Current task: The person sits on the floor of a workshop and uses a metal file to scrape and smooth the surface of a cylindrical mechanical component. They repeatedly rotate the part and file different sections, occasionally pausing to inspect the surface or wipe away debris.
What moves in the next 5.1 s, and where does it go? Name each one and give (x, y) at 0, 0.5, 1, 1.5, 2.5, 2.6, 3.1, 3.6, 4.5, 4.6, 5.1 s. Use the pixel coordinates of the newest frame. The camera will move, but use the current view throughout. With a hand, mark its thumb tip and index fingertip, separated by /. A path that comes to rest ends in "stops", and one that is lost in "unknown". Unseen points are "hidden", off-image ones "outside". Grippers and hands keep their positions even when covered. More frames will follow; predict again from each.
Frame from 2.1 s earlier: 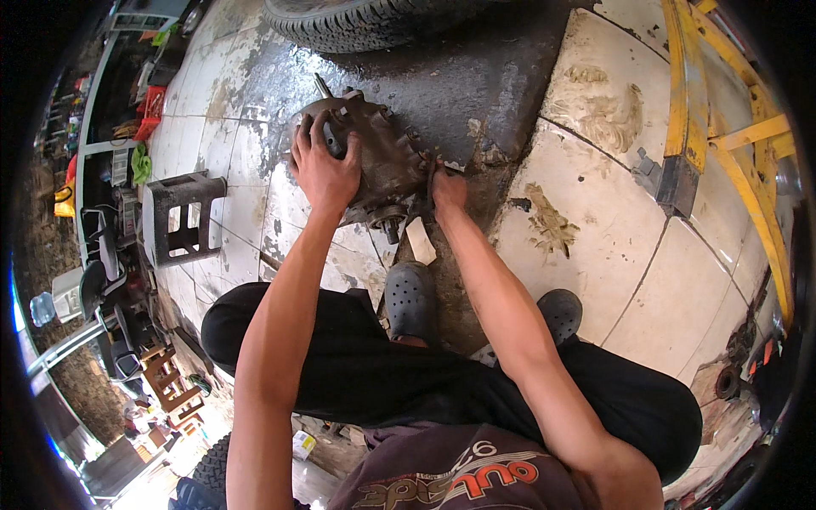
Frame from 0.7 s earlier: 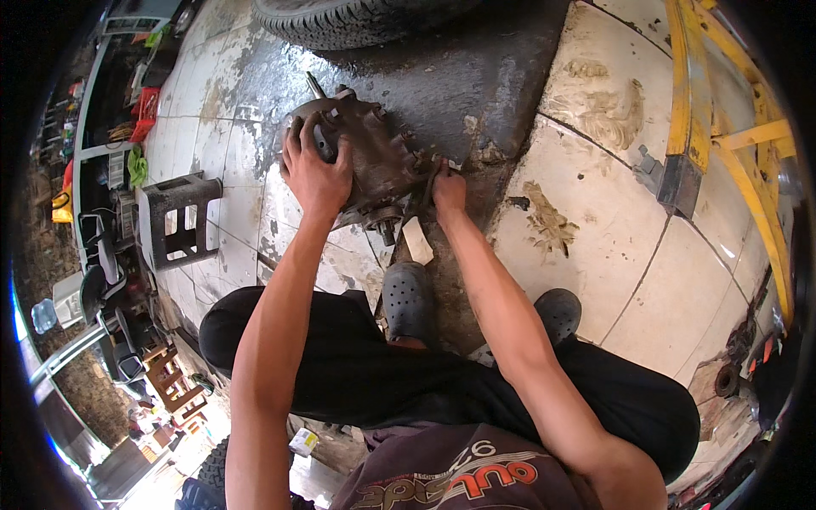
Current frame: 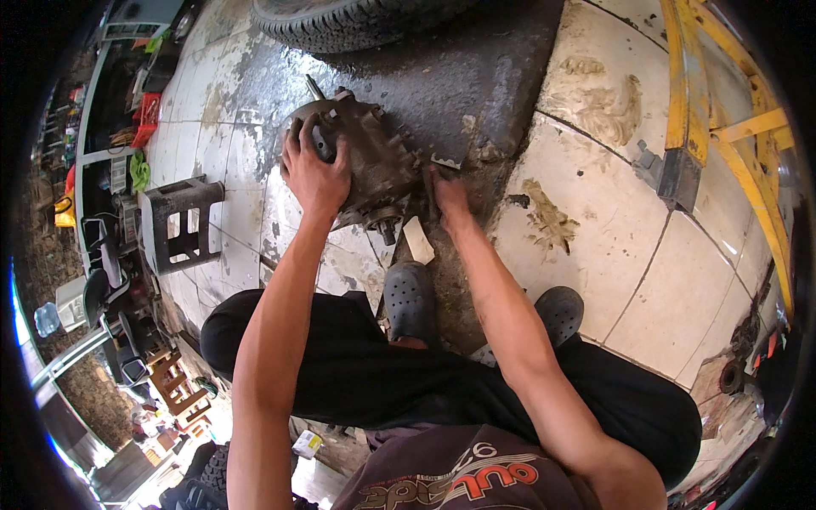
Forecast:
dark metal file: (430, 194) (432, 189) (443, 187) (437, 189) (438, 189) (426, 195) (443, 180) (453, 171) (421, 192) (417, 191) (427, 194)
right hand: (430, 165)/(426, 175) (435, 162)/(427, 169) (447, 161)/(439, 166) (437, 164)/(430, 171) (438, 163)/(430, 171) (429, 166)/(419, 175) (449, 156)/(456, 169) (451, 168)/(456, 166) (427, 201)/(434, 159) (422, 204)/(427, 161) (427, 214)/(438, 173)

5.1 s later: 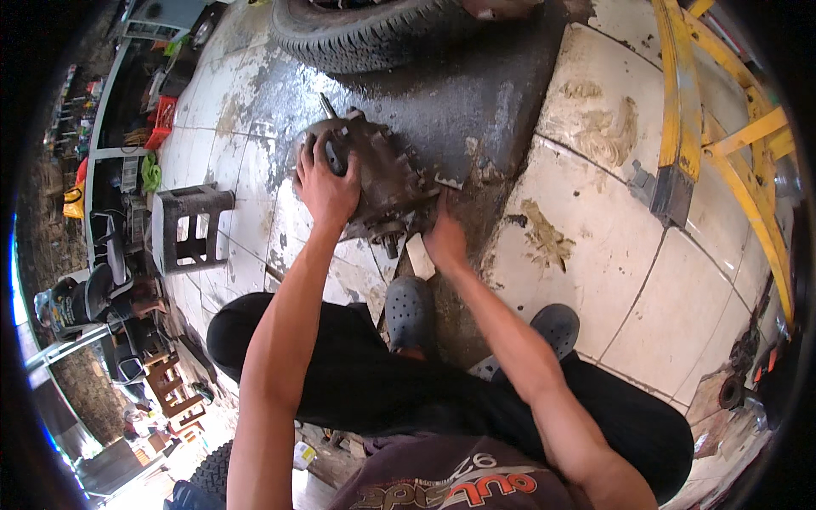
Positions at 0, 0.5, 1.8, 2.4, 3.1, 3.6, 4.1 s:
dark metal file: (435, 210) (469, 194) (479, 169) (466, 199) (459, 200) (452, 198) (447, 192)
right hand: (434, 230)/(446, 191) (471, 186)/(470, 188) (476, 163)/(478, 151) (466, 184)/(465, 180) (461, 185)/(454, 178) (444, 200)/(454, 183) (439, 208)/(445, 181)

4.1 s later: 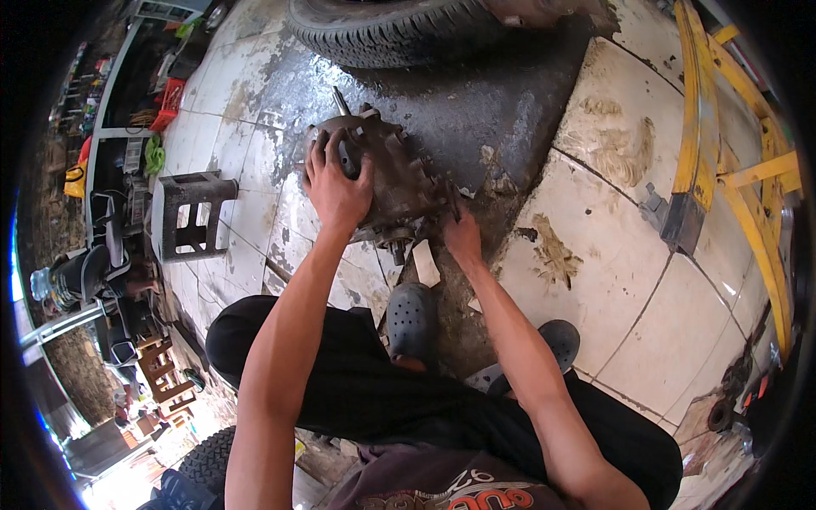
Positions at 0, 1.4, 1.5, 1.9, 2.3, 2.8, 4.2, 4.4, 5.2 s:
dark metal file: (453, 201) (454, 202) (443, 206) (438, 213) (472, 193) (484, 197) (435, 209) (432, 214) (421, 214)
right hand: (444, 217)/(452, 189) (442, 229)/(456, 183) (439, 231)/(453, 185) (438, 240)/(453, 193) (466, 199)/(471, 202) (488, 188)/(479, 185) (426, 223)/(445, 191) (431, 221)/(441, 194) (424, 231)/(421, 190)

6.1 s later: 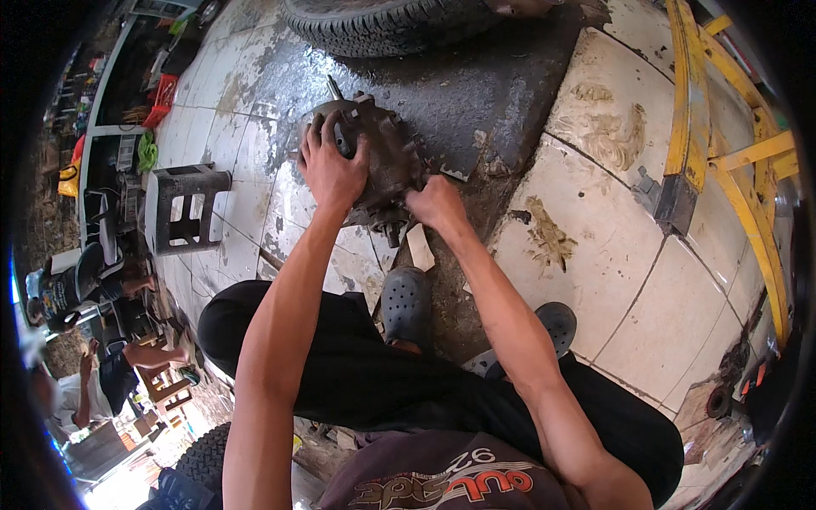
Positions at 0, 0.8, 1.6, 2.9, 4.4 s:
dark metal file: (418, 177) (420, 168) (418, 166) (454, 186) (443, 199)
right hand: (413, 193)/(424, 193) (414, 160)/(423, 186) (407, 157)/(426, 189) (450, 185)/(454, 170) (444, 197)/(449, 178)

